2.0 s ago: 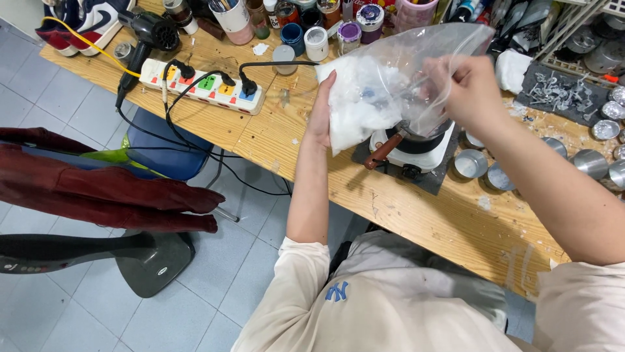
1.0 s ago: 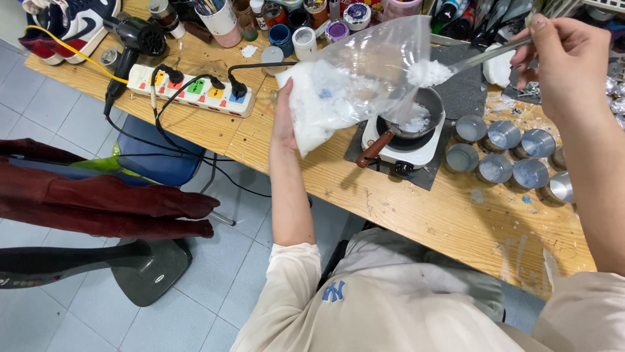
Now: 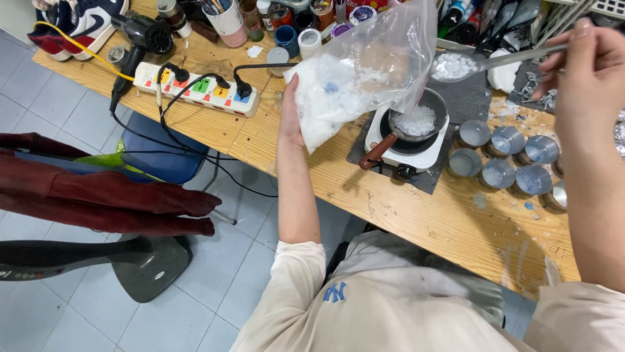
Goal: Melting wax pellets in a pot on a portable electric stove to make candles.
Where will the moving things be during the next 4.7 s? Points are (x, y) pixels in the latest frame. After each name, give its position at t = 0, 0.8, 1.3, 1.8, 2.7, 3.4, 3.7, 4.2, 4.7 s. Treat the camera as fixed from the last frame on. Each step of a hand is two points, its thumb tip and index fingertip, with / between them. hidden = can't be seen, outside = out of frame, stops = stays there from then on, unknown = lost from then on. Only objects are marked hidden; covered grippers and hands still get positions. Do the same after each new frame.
clear zip bag of white wax pellets: (359, 74) (382, 76) (383, 80) (367, 75) (341, 76) (401, 66) (543, 105) (611, 190) (586, 211)
metal spoon: (493, 60) (429, 73) (388, 90) (444, 60) (436, 95) (443, 122) stops
left hand: (296, 77)/(323, 68) (319, 71)/(345, 67) (319, 69)/(345, 67) (296, 74)/(324, 69) (278, 79)/(306, 67) (315, 64)/(354, 50) (426, 105)/(469, 90) (522, 227)/(524, 216) (558, 206)/(550, 153)
right hand: (584, 33)/(555, 58) (445, 51)/(437, 73) (413, 60)/(402, 79) (504, 18)/(482, 48) (460, 118)/(464, 114) (463, 166)/(487, 118) outside outside outside

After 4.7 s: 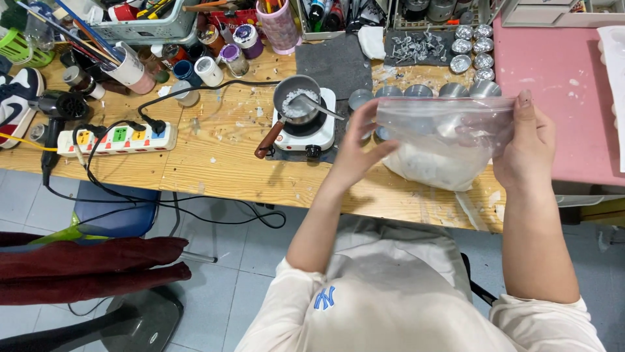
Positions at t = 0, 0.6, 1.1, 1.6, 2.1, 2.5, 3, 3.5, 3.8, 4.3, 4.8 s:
clear zip bag of white wax pellets: (444, 139) (449, 140) (454, 164) (440, 188) (540, 109) (546, 32) (578, 19) (506, 58) (506, 58) hidden hidden
metal spoon: (317, 106) (317, 106) (317, 106) (317, 106) (317, 106) (317, 106) (317, 106) (317, 106) (317, 106) (309, 101) (318, 91)
left hand: (404, 140)/(383, 101) (427, 107)/(431, 99) (423, 189)/(419, 133) (426, 185)/(407, 161) (525, 78)/(501, 61) (527, 3)/(509, 9) (564, 17)/outside (417, 174)/(417, 167) (386, 178)/(383, 174) (296, 149)/(300, 167) (268, 130)/(275, 128)
right hand: (526, 102)/(494, 112) (521, 115)/(511, 118) (494, 161)/(507, 132) (457, 201)/(469, 182) (598, 103)/outside (598, 10)/outside (601, 25)/outside (426, 166)/(433, 157) (399, 163)/(408, 148) (322, 118)/(309, 105) (320, 102)/(321, 96)

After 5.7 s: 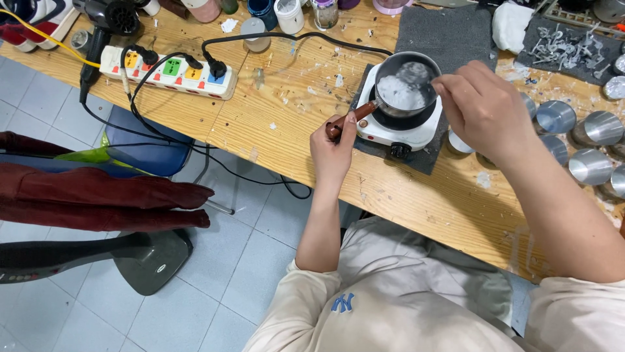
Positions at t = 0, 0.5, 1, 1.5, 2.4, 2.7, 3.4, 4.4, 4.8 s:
metal spoon: (425, 77) (425, 90) (428, 88) (435, 84) (410, 85) (422, 91) (405, 78) (427, 79) (402, 81)
left hand: (353, 116)/(355, 127) (358, 120)/(357, 127) (401, 158)/(382, 167) (389, 153)/(370, 169) (352, 109)/(349, 121) stops
right hand: (435, 88)/(442, 86) (442, 92)/(448, 94) (461, 81)/(457, 91) (481, 88)/(474, 93) (416, 90)/(431, 93) (428, 90)/(440, 93) (421, 79)/(430, 80) (453, 78)/(458, 82) (426, 81)/(428, 80)

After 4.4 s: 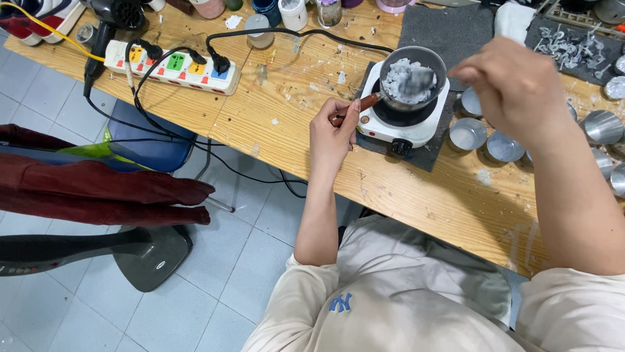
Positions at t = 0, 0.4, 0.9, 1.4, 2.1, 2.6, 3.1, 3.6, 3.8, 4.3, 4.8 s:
metal spoon: (433, 74) (407, 75) (418, 84) (427, 72) (429, 77) (434, 76) (433, 70) (428, 87) (416, 82) (416, 74) (422, 81)
right hand: (458, 73)/(463, 76) (432, 74)/(434, 74) (443, 77)/(445, 79) (441, 81)/(450, 81) (449, 74)/(448, 84) (441, 81)/(455, 88) (456, 76)/(458, 84) (435, 86)/(449, 88) (435, 94)/(443, 95) (432, 81)/(440, 85) (443, 80)/(447, 83)

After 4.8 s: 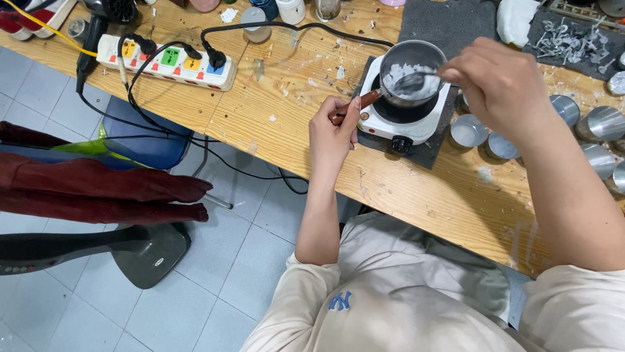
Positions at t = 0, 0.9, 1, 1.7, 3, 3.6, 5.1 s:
metal spoon: (423, 75) (426, 62) (422, 73) (414, 72) (432, 67) (427, 82) (423, 67)
right hand: (444, 74)/(449, 78) (458, 66)/(460, 72) (452, 73)/(455, 80) (428, 86)/(434, 85) (439, 76)/(450, 73) (438, 85)/(447, 81) (433, 80)/(440, 73)

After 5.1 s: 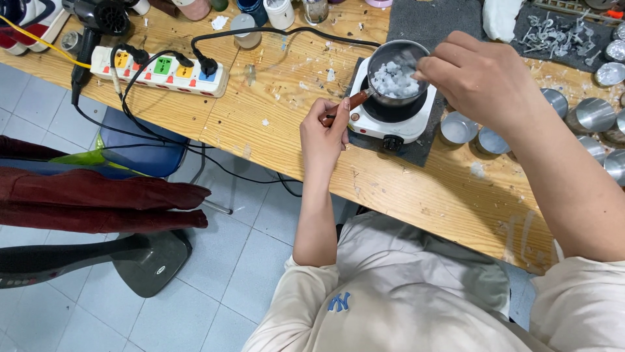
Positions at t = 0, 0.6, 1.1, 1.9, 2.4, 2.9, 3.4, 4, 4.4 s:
metal spoon: (410, 65) (440, 67) (411, 76) (413, 68) (432, 60) (419, 76) (429, 72) (415, 81) (414, 72)
small pot with wooden handle: (399, 71) (402, 72) (402, 72) (401, 73) (406, 74) (412, 77) (411, 79) (404, 72) (402, 70)
left hand: (348, 101)/(345, 116) (351, 102)/(345, 120) (350, 101)/(344, 119) (348, 104)/(345, 119) (345, 109)/(343, 117) (350, 115)/(346, 120) (350, 117)/(345, 121) (346, 105)/(344, 118) (347, 101)/(344, 115)
right hand: (420, 77)/(427, 70) (482, 28)/(467, 58) (415, 96)/(422, 89) (429, 83)/(439, 86) (450, 77)/(463, 79) (434, 92)/(442, 90) (458, 82)/(464, 88) (424, 90)/(432, 86) (420, 88)/(426, 82)

